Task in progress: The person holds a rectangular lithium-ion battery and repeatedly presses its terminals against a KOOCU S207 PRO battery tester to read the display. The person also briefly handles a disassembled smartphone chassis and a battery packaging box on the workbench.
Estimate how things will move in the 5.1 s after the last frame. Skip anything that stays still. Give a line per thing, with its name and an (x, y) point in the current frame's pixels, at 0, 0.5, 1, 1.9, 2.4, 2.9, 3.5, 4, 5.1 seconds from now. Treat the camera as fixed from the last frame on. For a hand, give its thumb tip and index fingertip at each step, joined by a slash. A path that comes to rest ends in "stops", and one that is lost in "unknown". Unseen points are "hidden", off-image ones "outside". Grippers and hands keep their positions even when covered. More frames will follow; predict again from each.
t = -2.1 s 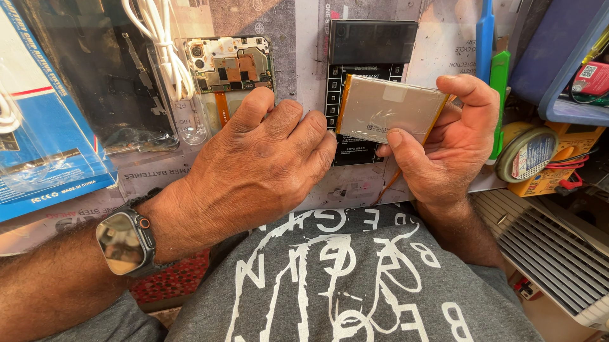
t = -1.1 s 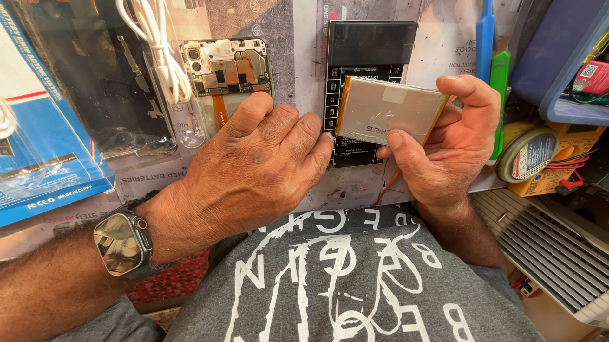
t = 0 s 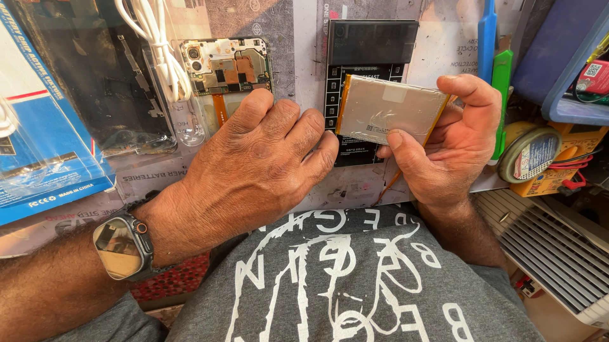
left hand: (314, 159)/(322, 135) (316, 155)/(323, 134) (314, 157)/(325, 131) (313, 149)/(319, 127) (312, 152)/(324, 131) (311, 145)/(311, 131) (305, 147)/(304, 135) (309, 151)/(328, 124) (309, 151)/(326, 121)
right hand: (397, 127)/(447, 78) (399, 125)/(448, 77) (397, 126)/(447, 77) (397, 125)/(447, 80) (399, 126)/(450, 79) (402, 125)/(454, 78) (408, 121)/(461, 74) (403, 120)/(456, 74) (402, 119)/(453, 77)

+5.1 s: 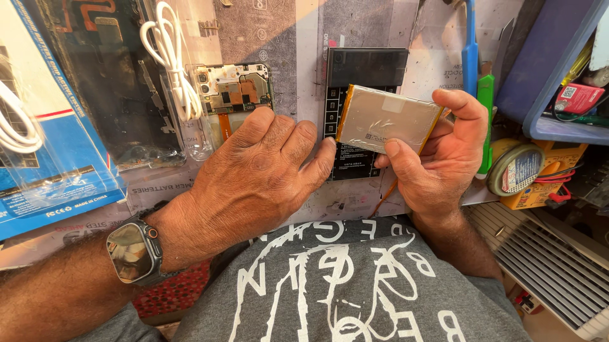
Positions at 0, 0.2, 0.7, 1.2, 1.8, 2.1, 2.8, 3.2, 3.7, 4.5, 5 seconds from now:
silver lithium-ion phone battery: (389, 122) (394, 119) (419, 103) (419, 102) (425, 103) (427, 103) (427, 113) (433, 108) (427, 127) (444, 226) (426, 259)
black KOOCU S207 PRO battery tester: (360, 111) (360, 111) (360, 111) (360, 111) (360, 111) (360, 111) (360, 111) (360, 111) (360, 111) (330, 160) (326, 210)
left hand: (312, 167)/(327, 140) (308, 165)/(316, 133) (303, 168)/(311, 142) (305, 166)/(322, 138) (309, 171)/(315, 147) (309, 172)/(317, 148) (309, 170)/(306, 153) (308, 173)/(321, 147) (308, 139)/(315, 116) (319, 136)/(330, 106) (288, 230)/(262, 175)
right hand: (396, 138)/(440, 100) (400, 139)/(447, 100) (426, 129)/(472, 92) (426, 128)/(471, 91) (435, 128)/(477, 92) (435, 127)/(479, 91) (432, 135)/(487, 99) (444, 134)/(493, 93) (455, 149)/(458, 92) (458, 254)/(481, 221) (428, 281)/(476, 250)

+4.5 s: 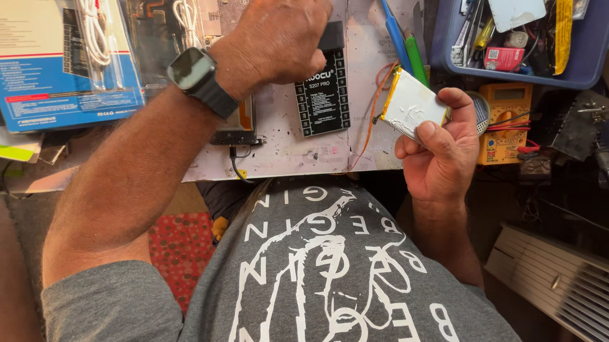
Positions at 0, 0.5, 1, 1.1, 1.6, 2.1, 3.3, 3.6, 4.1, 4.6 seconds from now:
silver lithium-ion phone battery: (413, 105) (397, 125) (374, 126) (372, 125) (365, 115) (377, 98) (373, 100) stops
black KOOCU S207 PRO battery tester: (321, 80) (310, 83) (304, 98) (309, 101) (313, 89) (319, 76) (324, 79) stops
left hand: (309, 50)/(314, 23) (279, 88)/(259, 34) (284, 108)/(260, 104) (286, 105)/(265, 99) (287, 144)/(287, 111) (315, 111)/(310, 89) (326, 99)/(328, 74) (325, 102)/(325, 75) stops
right hand: (427, 123)/(443, 96) (402, 144)/(438, 107) (375, 143)/(402, 116) (373, 142)/(399, 116) (365, 134)/(392, 105) (380, 113)/(408, 87) (374, 113)/(398, 86) stops

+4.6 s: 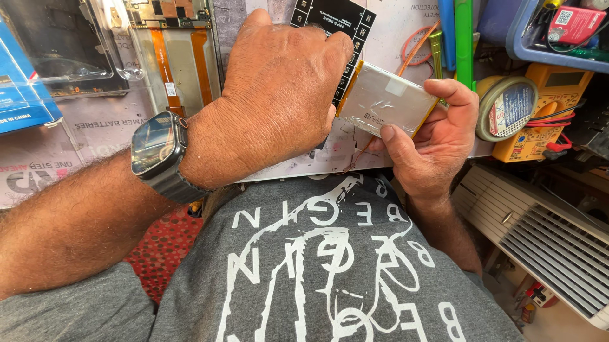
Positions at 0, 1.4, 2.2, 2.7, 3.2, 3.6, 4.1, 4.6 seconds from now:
left hand: (324, 100)/(327, 66) (323, 85)/(324, 70) (322, 95)/(327, 67) (323, 93)/(328, 68) (323, 98)/(327, 69) (324, 94)/(328, 71) (325, 88)/(327, 69) (328, 83)/(329, 65)

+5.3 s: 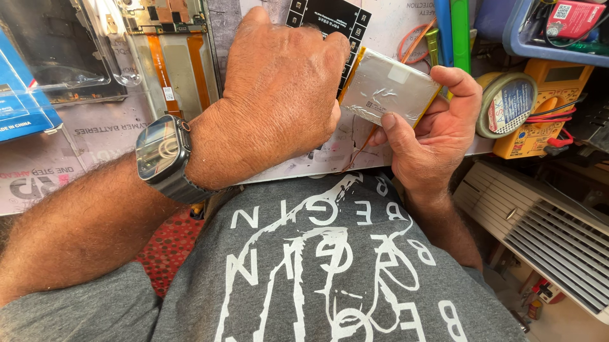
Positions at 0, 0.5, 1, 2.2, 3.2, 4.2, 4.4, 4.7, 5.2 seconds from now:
silver lithium-ion phone battery: (390, 88) (389, 87) (392, 88) (401, 79) (401, 78) (416, 37) (416, 36) (415, 38) (437, 41)
black KOOCU S207 PRO battery tester: (318, 64) (317, 64) (318, 65) (320, 65) (320, 64) (331, 36) (333, 37) (330, 34) (329, 51)
left hand: (323, 96)/(321, 69) (324, 91)/(324, 69) (321, 86)/(323, 66) (332, 89)/(324, 63) (333, 86)/(324, 62) (347, 49)/(337, 25) (346, 52)/(338, 28) (345, 52)/(339, 28) (350, 95)/(287, 25)
right hand: (390, 111)/(436, 78) (388, 111)/(435, 76) (392, 111)/(438, 75) (399, 102)/(449, 64) (400, 102)/(450, 64) (415, 58)/(463, 6) (413, 61)/(464, 9) (412, 62)/(466, 11) (432, 69)/(491, 18)

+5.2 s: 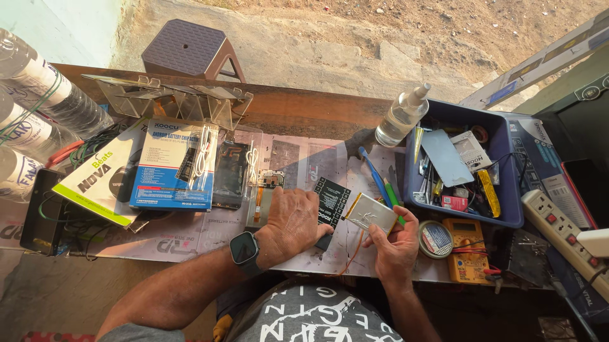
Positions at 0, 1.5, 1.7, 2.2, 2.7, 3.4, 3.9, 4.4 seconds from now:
silver lithium-ion phone battery: (372, 215) (380, 217) (379, 219) (377, 223) (368, 228) (359, 234) stops
black KOOCU S207 PRO battery tester: (323, 213) (326, 236) (322, 238) (322, 235) (311, 239) (305, 242) (311, 241) (311, 243)
left hand: (333, 233)/(306, 203) (305, 250)/(325, 216) (300, 240)/(328, 221) (302, 236)/(319, 201) (310, 222)/(326, 204) (314, 229)/(320, 215) (309, 236)/(307, 233) (311, 239)/(310, 235)
right hand: (373, 226)/(392, 207) (384, 230)/(402, 211) (382, 232)/(401, 213) (381, 235)/(400, 216) (372, 241)/(390, 219) (363, 243)/(381, 222) stops

